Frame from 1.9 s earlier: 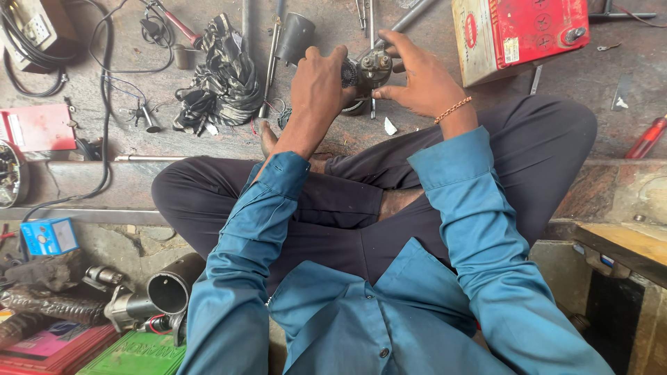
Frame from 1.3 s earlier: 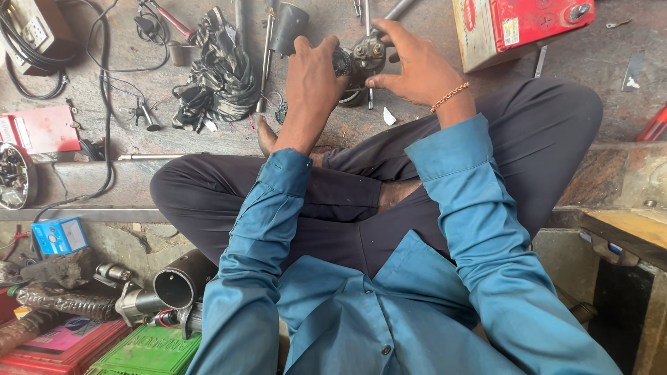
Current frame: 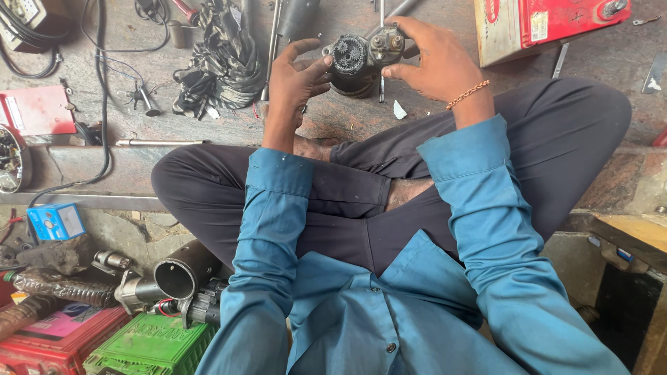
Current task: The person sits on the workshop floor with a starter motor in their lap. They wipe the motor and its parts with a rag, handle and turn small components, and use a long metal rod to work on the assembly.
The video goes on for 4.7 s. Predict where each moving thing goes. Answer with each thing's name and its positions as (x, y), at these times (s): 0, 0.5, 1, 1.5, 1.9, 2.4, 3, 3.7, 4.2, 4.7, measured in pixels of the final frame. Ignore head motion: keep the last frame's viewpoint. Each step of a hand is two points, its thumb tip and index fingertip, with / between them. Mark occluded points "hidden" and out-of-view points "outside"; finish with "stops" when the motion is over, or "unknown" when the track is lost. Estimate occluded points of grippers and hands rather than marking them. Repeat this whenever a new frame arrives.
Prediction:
starter motor with solenoid: (361, 57) (372, 59) (372, 54) (376, 52) (371, 50) (370, 51) (371, 50) (366, 49) (364, 49) (373, 48)
metal ring gear: (349, 53) (349, 53) (349, 53) (365, 48) (361, 46) stops
left hand: (330, 60)/(318, 41) (342, 60)/(329, 49) (348, 67)/(328, 33) (367, 69)/(357, 27) (361, 71)/(352, 25) (362, 69)/(351, 20) (345, 64)/(348, 23) (353, 72)/(346, 18) (332, 49)/(321, 33) (341, 48)/(333, 39)
right hand: (386, 75)/(391, 21) (396, 77)/(400, 24) (397, 73)/(402, 20) (393, 71)/(395, 18) (388, 70)/(393, 16) (387, 69)/(393, 17) (385, 66)/(398, 18) (384, 65)/(396, 16) (387, 63)/(400, 14) (393, 61)/(408, 10)

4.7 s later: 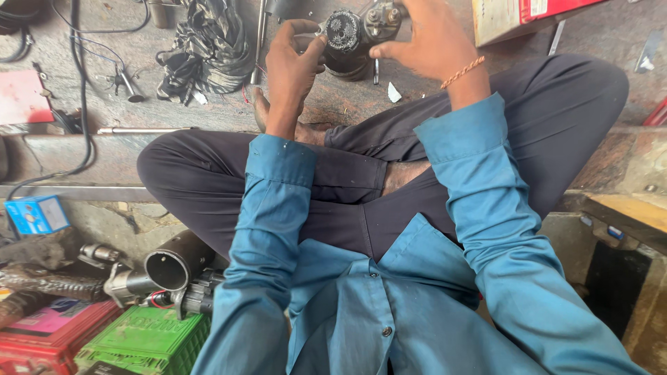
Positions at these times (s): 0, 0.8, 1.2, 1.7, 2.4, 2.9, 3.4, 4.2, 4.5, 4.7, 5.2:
starter motor with solenoid: (355, 37) (363, 47) (366, 45) stops
metal ring gear: (343, 30) (356, 33) (358, 32) (362, 31) (361, 32) (372, 29) (366, 26) (374, 25) (368, 26) (366, 26) (368, 21)
left hand: (322, 38)/(315, 29) (348, 37)/(341, 17) (350, 33)/(341, 13) (353, 35)/(342, 11) (355, 33)/(340, 13) (362, 33)/(349, 38) (359, 24)/(341, 16) (359, 26)/(344, 31) (357, 27)/(347, 35) (355, 29)/(346, 36) (357, 27)/(352, 32)
right hand: (375, 52)/outside (392, 48)/(366, 3) (389, 48)/(375, 4) (389, 48)/(377, 5) (392, 42)/(378, 5) (396, 39)/(410, 12) (383, 48)/(392, 1) (385, 49)/(398, 9) (381, 53)/(400, 15) (379, 55)/(406, 24) (380, 38)/(403, 24)

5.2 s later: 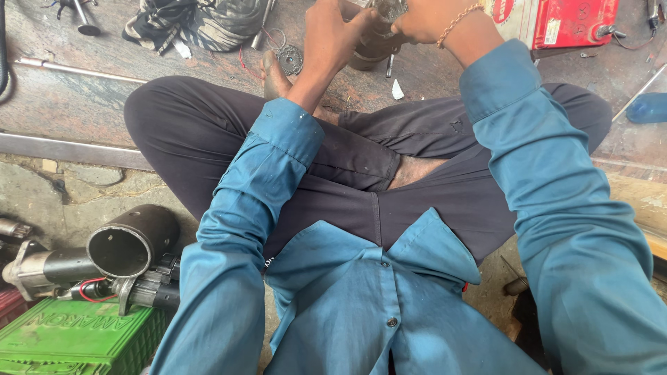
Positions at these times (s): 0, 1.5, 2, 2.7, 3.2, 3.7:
starter motor with solenoid: (377, 31) (383, 30) (375, 32) (375, 37) (374, 40) (373, 45)
metal ring gear: (390, 7) (383, 13) (384, 16) (385, 20) (385, 25) hidden
left hand: (372, 12)/(362, 15) (356, 2)/(360, 11) (364, 3)/(356, 2) (364, 13)/(350, 20) (364, 15)/(356, 24) unknown
right hand: (388, 29)/(410, 21) (383, 5)/(392, 9) unknown

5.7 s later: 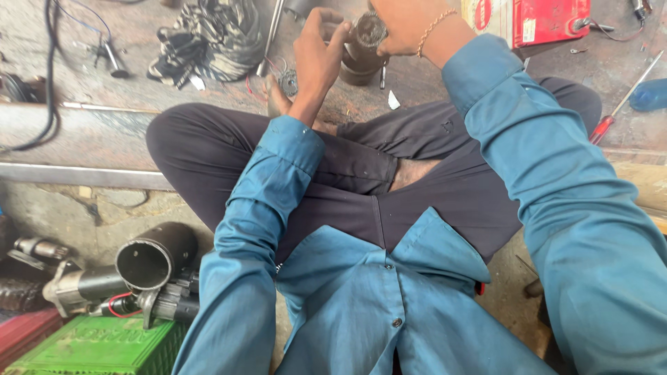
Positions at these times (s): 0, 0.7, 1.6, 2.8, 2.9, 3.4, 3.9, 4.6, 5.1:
starter motor with solenoid: (363, 50) (381, 43) stops
metal ring gear: (370, 29) (458, 18) (450, 19) (448, 51) stops
left hand: (346, 21)/(338, 17) (362, 43)/(356, 22) (354, 48)/outside (390, 43)/(391, 14) (356, 30)/(354, 8) (354, 28)/(373, 9) (348, 33)/(380, 9) (345, 36)/(371, 13) (406, 78)/(424, 57)
right hand: (372, 53)/(377, 10) (443, 47)/(470, 6) (437, 44)/(464, 6) (485, 29)/(490, 41) (486, 28)/(490, 38) (473, 28)/(481, 13) (472, 18)/(474, 24) (549, 18)/(490, 10) (551, 23)/(492, 14)

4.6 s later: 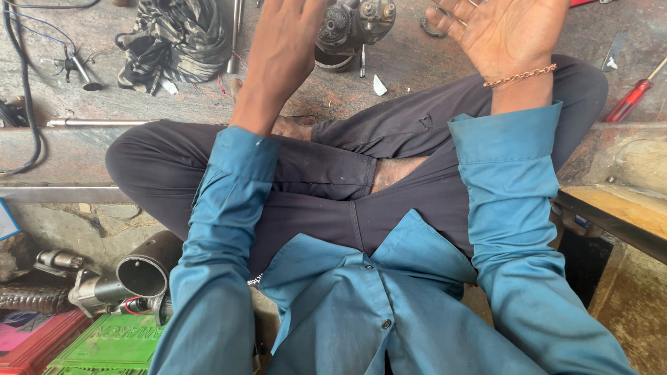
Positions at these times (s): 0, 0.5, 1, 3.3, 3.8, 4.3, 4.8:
black and white striped rag: (175, 44) (175, 44) (175, 44) (175, 44) (175, 44) (167, 49) (122, 150)
left hand: (307, 26)/outside (375, 73)/(390, 50) (327, 35)/(320, 9) unknown
right hand: outside outside outside (394, 48)/outside (405, 68)/(414, 41) (401, 83)/(406, 59) (303, 96)/(288, 53)

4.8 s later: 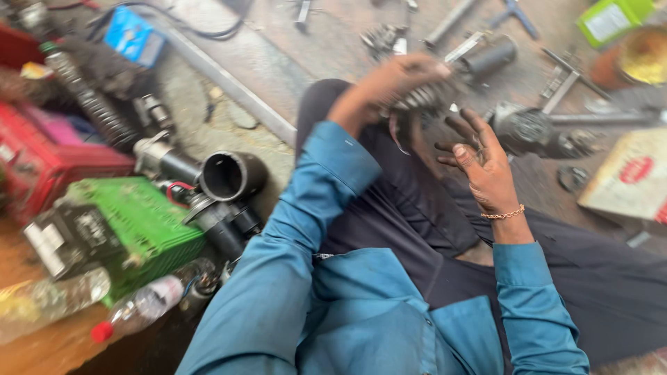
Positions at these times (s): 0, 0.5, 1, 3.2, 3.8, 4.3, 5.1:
black and white striped rag: (414, 89) (472, 62) (425, 52) hidden outside (378, 18) (606, 150)
left hand: (442, 79)/(448, 73) (461, 87)/(482, 55) (445, 42)/(441, 24) unknown
right hand: (457, 150)/(468, 115) (462, 117)/(502, 69) (461, 83)/(445, 58) (518, 182)/(520, 165) (509, 186)/(511, 165) (500, 185)/(504, 166) (480, 187)/(476, 176)

